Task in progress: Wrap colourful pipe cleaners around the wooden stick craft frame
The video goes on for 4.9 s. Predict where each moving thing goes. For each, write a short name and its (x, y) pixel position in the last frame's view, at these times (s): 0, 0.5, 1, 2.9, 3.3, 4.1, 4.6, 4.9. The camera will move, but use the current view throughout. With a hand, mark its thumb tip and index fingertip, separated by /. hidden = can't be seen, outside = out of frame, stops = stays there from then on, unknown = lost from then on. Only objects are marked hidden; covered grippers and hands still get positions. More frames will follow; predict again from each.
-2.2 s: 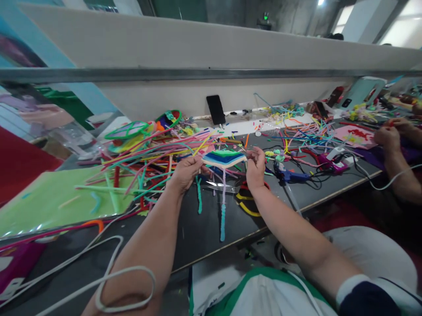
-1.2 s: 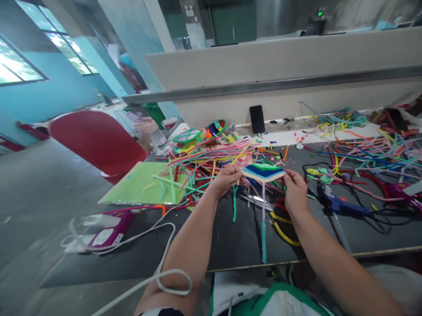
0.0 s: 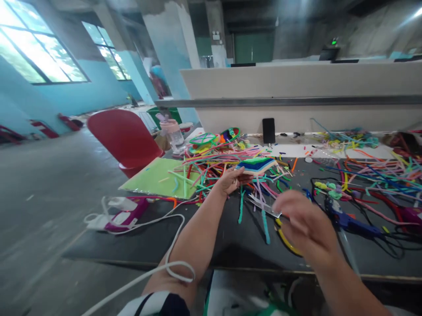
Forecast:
craft frame with striped pipe cleaner weave and handle: (256, 169) (255, 171) (254, 169) (279, 169) (280, 169) (282, 169) stops
cream pipe cleaner: hidden hidden hidden hidden (224, 155) (244, 167) (244, 170) (246, 171)

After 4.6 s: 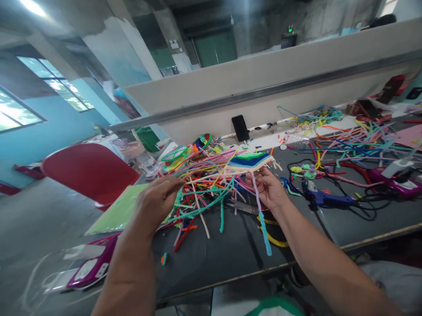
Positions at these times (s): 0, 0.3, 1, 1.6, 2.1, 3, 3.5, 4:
craft frame with striped pipe cleaner weave and handle: (251, 165) (252, 165) (260, 161) (258, 160) (247, 163) (246, 166) stops
cream pipe cleaner: (212, 176) (214, 177) (227, 174) (220, 182) (221, 184) (231, 185) (237, 181) (245, 178)
left hand: (180, 186)/(187, 183) (180, 187)/(186, 183) (214, 182)/(216, 174) (252, 182)/(253, 172) (250, 182)/(249, 176) (249, 185)/(248, 179) (247, 184)/(244, 174) (244, 181)/(245, 177)
right hand: (257, 183)/(257, 165) (257, 182)/(258, 166) (263, 171)/(265, 164) (262, 172)/(264, 166) (255, 175)/(256, 169) (259, 174)/(259, 171) (282, 165)/(280, 166) (267, 169)/(271, 158)

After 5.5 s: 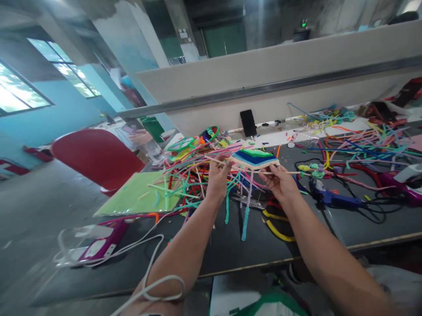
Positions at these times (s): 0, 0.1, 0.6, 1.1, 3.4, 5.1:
craft frame with striped pipe cleaner weave and handle: (253, 162) (255, 161) (253, 164) (246, 164) (258, 174) (259, 180)
cream pipe cleaner: (253, 171) (255, 170) (253, 172) (245, 172) (262, 178) (265, 184)
left hand: (231, 161)/(227, 158) (227, 162)/(230, 158) (252, 177)/(252, 174) (248, 174)/(247, 174) (262, 184)/(259, 185) (265, 190)/(263, 190)
right hand: (269, 166)/(270, 165) (273, 165)/(274, 163) (269, 167)/(269, 165) (263, 172)/(270, 163) (282, 152)/(273, 156) (276, 154)/(268, 153)

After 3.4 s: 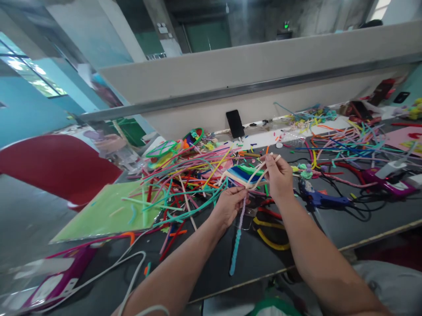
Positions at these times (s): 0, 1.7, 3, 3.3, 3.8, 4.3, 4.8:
craft frame with striped pipe cleaner weave and handle: (246, 180) (247, 186) (242, 179) (235, 173) (237, 173) stops
cream pipe cleaner: (250, 185) (253, 191) (247, 185) (238, 179) (241, 179) (236, 180) (235, 181)
left hand: (250, 191)/(248, 192) (254, 196)/(252, 196) (248, 190)/(244, 191) (239, 184)/(238, 185) (240, 185)/(241, 186) (240, 186)/(241, 191) (238, 192)/(243, 192)

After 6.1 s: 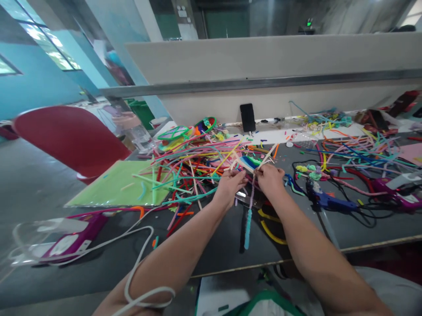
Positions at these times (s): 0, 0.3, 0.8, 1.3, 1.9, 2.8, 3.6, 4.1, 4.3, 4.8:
craft frame with striped pipe cleaner weave and handle: (252, 166) (254, 167) (251, 170) (253, 176) (252, 178) (252, 178) (250, 180) (249, 175) (250, 175) (260, 154)
cream pipe cleaner: (255, 169) (257, 170) (253, 173) (252, 174) (253, 176) (253, 172) (252, 173) (251, 179) (252, 179) (262, 162)
left hand: (248, 171)/(243, 174) (235, 167)/(226, 165) (249, 174)/(252, 177) (248, 176)/(251, 185) (252, 180)/(248, 189) (250, 175)/(251, 175) unknown
right hand: (257, 171)/(255, 174) (259, 171)/(258, 175) (255, 173)/(255, 177) (255, 176)/(255, 179) (254, 178)/(258, 175) (255, 181)/(252, 176) (251, 181)/(253, 173) (257, 179)/(257, 181) (258, 179)/(257, 180) (267, 161)/(266, 164)

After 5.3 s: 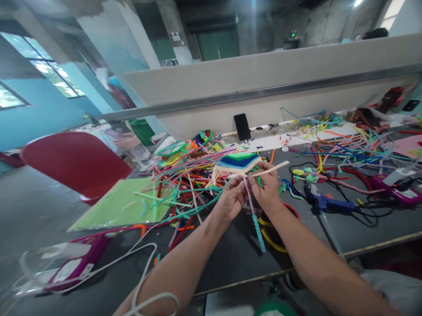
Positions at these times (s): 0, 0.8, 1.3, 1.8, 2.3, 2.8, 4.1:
craft frame with striped pipe cleaner weave and handle: (241, 168) (240, 171) (235, 172) (243, 176) (250, 169) (245, 172) (254, 165)
cream pipe cleaner: (249, 175) (244, 179) (236, 181) (241, 185) (249, 176) (246, 179) (251, 171)
left hand: (245, 182)/(243, 179) (243, 185)/(244, 186) (235, 186)/(236, 191) (246, 190)/(249, 193) (233, 191)/(236, 190) (242, 186)/(246, 184) (231, 174)/(232, 176)

